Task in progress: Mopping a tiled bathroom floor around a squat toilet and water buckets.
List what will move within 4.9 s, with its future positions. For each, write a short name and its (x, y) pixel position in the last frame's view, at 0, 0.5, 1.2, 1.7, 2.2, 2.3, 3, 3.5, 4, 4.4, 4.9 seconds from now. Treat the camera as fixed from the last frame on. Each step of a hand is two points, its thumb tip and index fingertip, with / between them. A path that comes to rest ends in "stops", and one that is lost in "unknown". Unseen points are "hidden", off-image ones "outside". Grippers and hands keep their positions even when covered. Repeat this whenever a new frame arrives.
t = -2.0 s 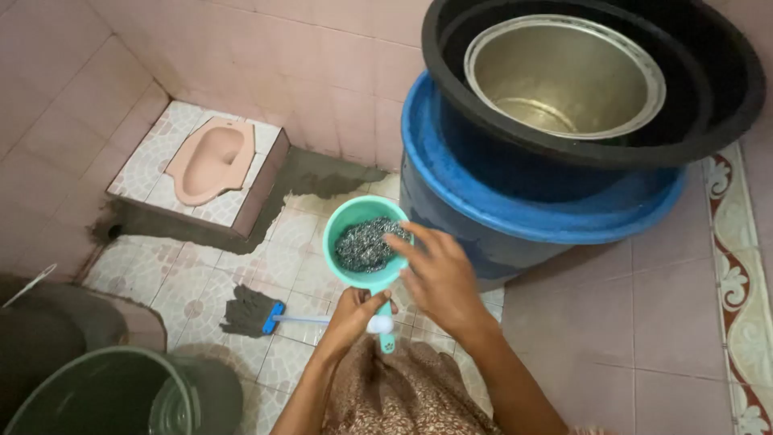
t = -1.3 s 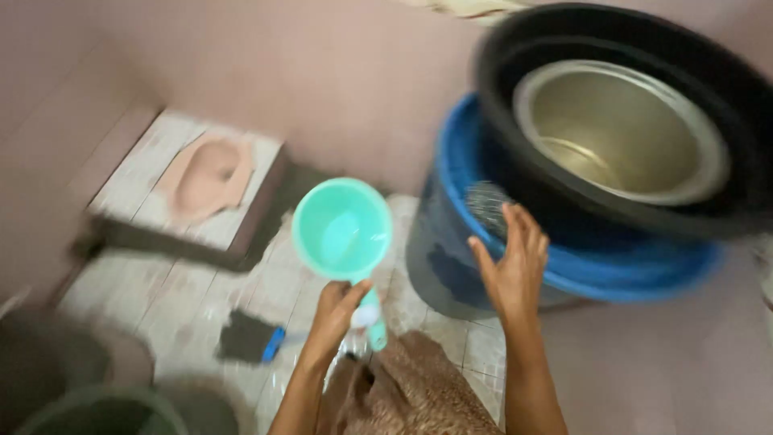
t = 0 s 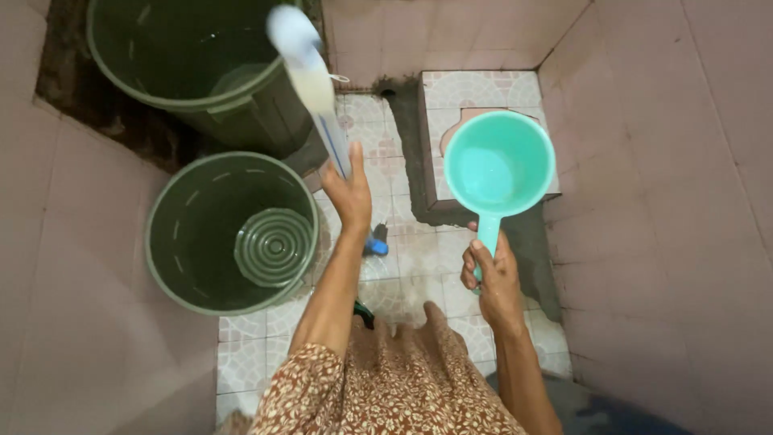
turquoise plastic water dipper: (498, 172) (481, 138) (223, 61) (291, 116) (306, 127) (311, 123) (241, 63) (303, 55) (371, 84) (372, 80) (369, 60)
string mop with white and blue handle: (338, 151) (175, 150) (230, 151) (296, 193) (283, 250) (283, 250) (283, 250) (307, 227) (312, 217) (273, 145) (239, 59)
left hand: (356, 145)/(358, 158) (219, 105)/(229, 149) (236, 126)/(233, 132) (321, 182)/(286, 133) (257, 150)/(247, 150) (256, 154)/(249, 160) (249, 158)/(251, 160) (290, 130)/(294, 125) (305, 190)/(314, 195) (302, 149)/(293, 142) (279, 83)/(273, 85)
right hand: (475, 240)/(470, 225) (445, 218)/(446, 201) (261, 132)/(260, 105) (302, 146)/(305, 141) (310, 158)/(319, 153) (321, 158)/(325, 154) (287, 101)/(287, 109) (339, 110)/(337, 102) (385, 120)/(385, 119) (379, 121)/(384, 109) (376, 107)/(382, 89)

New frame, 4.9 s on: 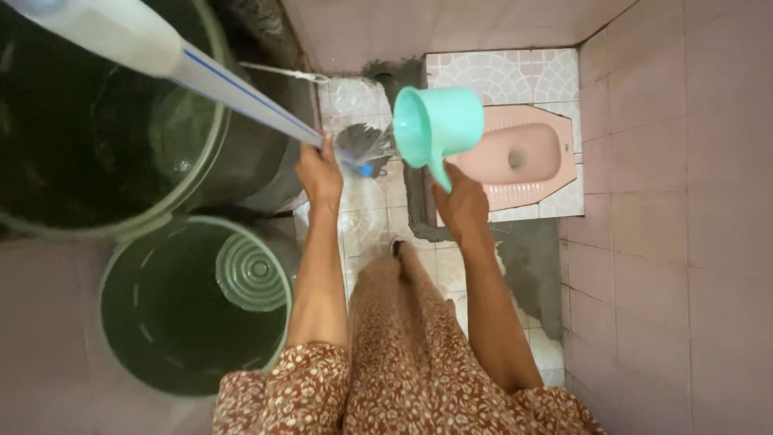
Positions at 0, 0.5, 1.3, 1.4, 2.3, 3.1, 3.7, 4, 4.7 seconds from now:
turquoise plastic water dipper: (436, 127) (425, 123) (446, 155) (449, 164) (464, 176) (254, 82) (299, 160) (234, 159) (335, 121)
string mop with white and blue handle: (290, 127) (291, 169) (324, 205) (317, 221) (310, 252) (243, 237) (254, 210) (206, 203) (231, 226)
left hand: (328, 136)/(320, 135) (333, 173)/(325, 166) (303, 143)/(290, 131) (284, 144)/(270, 128) (347, 220)/(334, 220) (284, 207)/(276, 208) (274, 204)/(256, 176) (261, 203)/(214, 174) (257, 201)/(265, 209)
right hand: (435, 181)/(445, 159) (419, 182)/(425, 160) (436, 230)/(440, 195) (439, 237)/(446, 205) (443, 243)/(455, 211) (288, 168)/(288, 132) (301, 176)/(312, 179) (263, 164)/(268, 171) (370, 176)/(364, 156)

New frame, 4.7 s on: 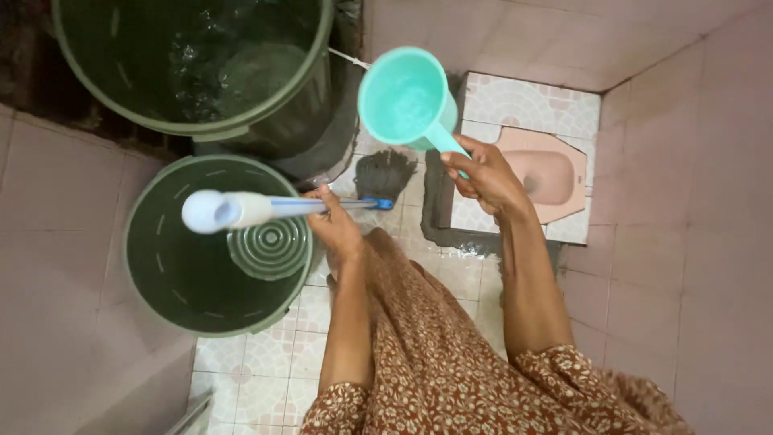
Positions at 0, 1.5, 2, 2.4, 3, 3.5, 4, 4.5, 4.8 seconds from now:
turquoise plastic water dipper: (408, 103) (447, 141) (422, 134) (460, 139) (458, 104) (460, 175) (602, 247) outside outside
string mop with white and blue handle: (308, 207) (324, 166) (317, 169) (296, 175) (411, 188) (381, 185) (543, 314) (598, 428) (574, 404)
left hand: (324, 188)/(330, 195) (355, 154)/(354, 162) (286, 133)/(267, 134) (214, 161)/(245, 142) (409, 198)/(399, 188) (392, 186)/(384, 174) (560, 331)/(550, 315) outside/(596, 430) (587, 424)/(575, 416)
right hand: (443, 157)/(433, 138) (445, 193)/(451, 172) (425, 195)/(424, 172) (453, 199)/(458, 172) (465, 186)/(481, 163) (476, 220)/(479, 209) (587, 297)/(593, 284) outside outside

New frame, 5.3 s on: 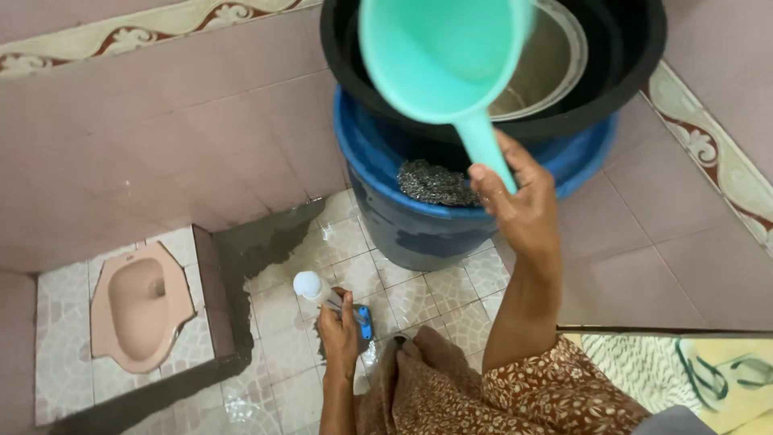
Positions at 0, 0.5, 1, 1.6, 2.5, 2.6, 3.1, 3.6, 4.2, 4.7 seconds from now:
turquoise plastic water dipper: (447, 54) (430, 56) (376, 55) (391, 21) (344, 7) outside outside (352, 21) (393, 52) (359, 68)
string mop with white and blue handle: (336, 303) (337, 305) (327, 291) (324, 289) (319, 298) (316, 295) (321, 291) (317, 292) (328, 287) (321, 295)
left hand: (348, 295)/(346, 295) (352, 295)/(349, 294) (343, 287)/(337, 285) (341, 281)/(335, 278) (330, 287)/(331, 289) (331, 286)/(331, 288) (335, 283)/(331, 279) (330, 284)/(328, 285) (343, 281)/(341, 284) (339, 288)/(331, 277)
right hand: (469, 169)/(477, 130) (442, 158)/(451, 119) (398, 146)/(395, 107) (415, 99)/(420, 71) (388, 86)/(402, 43) (415, 77)/(429, 33) (436, 39)/(446, 41) (408, 66)/(422, 71) (432, 120)/(451, 99) (361, 155)/(381, 104)

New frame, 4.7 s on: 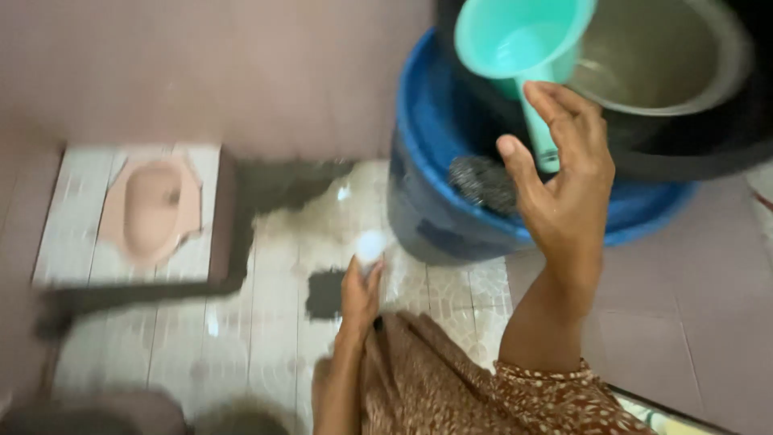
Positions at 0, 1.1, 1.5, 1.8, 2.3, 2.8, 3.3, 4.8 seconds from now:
string mop with white and blue handle: (360, 266) (336, 257) (344, 295) (346, 363) outside outside outside outside
left hand: (380, 263)/(372, 251) (382, 252)/(372, 260) (381, 276)/(372, 285) (381, 328)/(376, 336) (351, 434)/outside outside outside outside
right hand: (491, 138)/(527, 88) (410, 332)/(408, 355) (430, 386)/(424, 404) (486, 429)/outside outside outside outside outside

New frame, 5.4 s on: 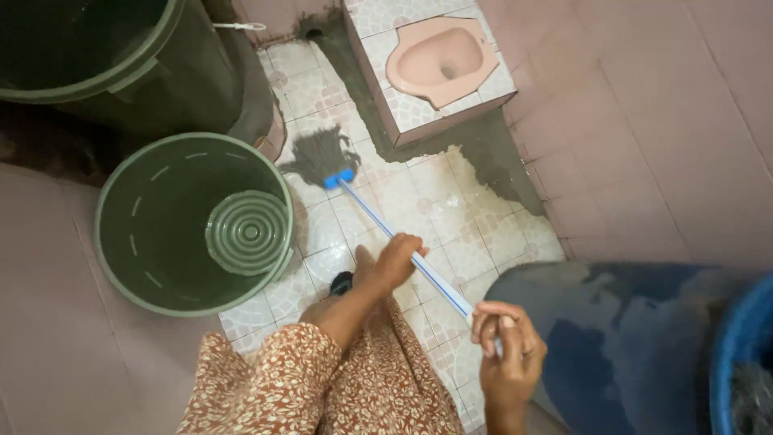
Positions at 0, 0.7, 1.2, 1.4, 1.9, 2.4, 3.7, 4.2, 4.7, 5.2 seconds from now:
string mop with white and blue handle: (396, 239) (489, 290) (491, 214) (499, 236) (543, 380) (591, 326) (552, 301) (633, 286) (594, 277) (508, 249)
left hand: (425, 249)/(417, 253) (499, 304)/(487, 303) (482, 239)/(480, 235) (485, 250)/(484, 249) (519, 391)/(512, 386) (557, 342)/(553, 336) (536, 310)/(524, 309) (610, 301)/(597, 296) (565, 298)/(571, 302) (489, 264)/(483, 261)
right hand: (506, 319)/(481, 308) (587, 425)/(566, 403) (515, 324)/(504, 312) (533, 345)/(522, 329) outside outside/(607, 431) (691, 420)/(678, 399) (711, 374)/(699, 358) (703, 406)/(698, 389) (627, 329)/(613, 312)

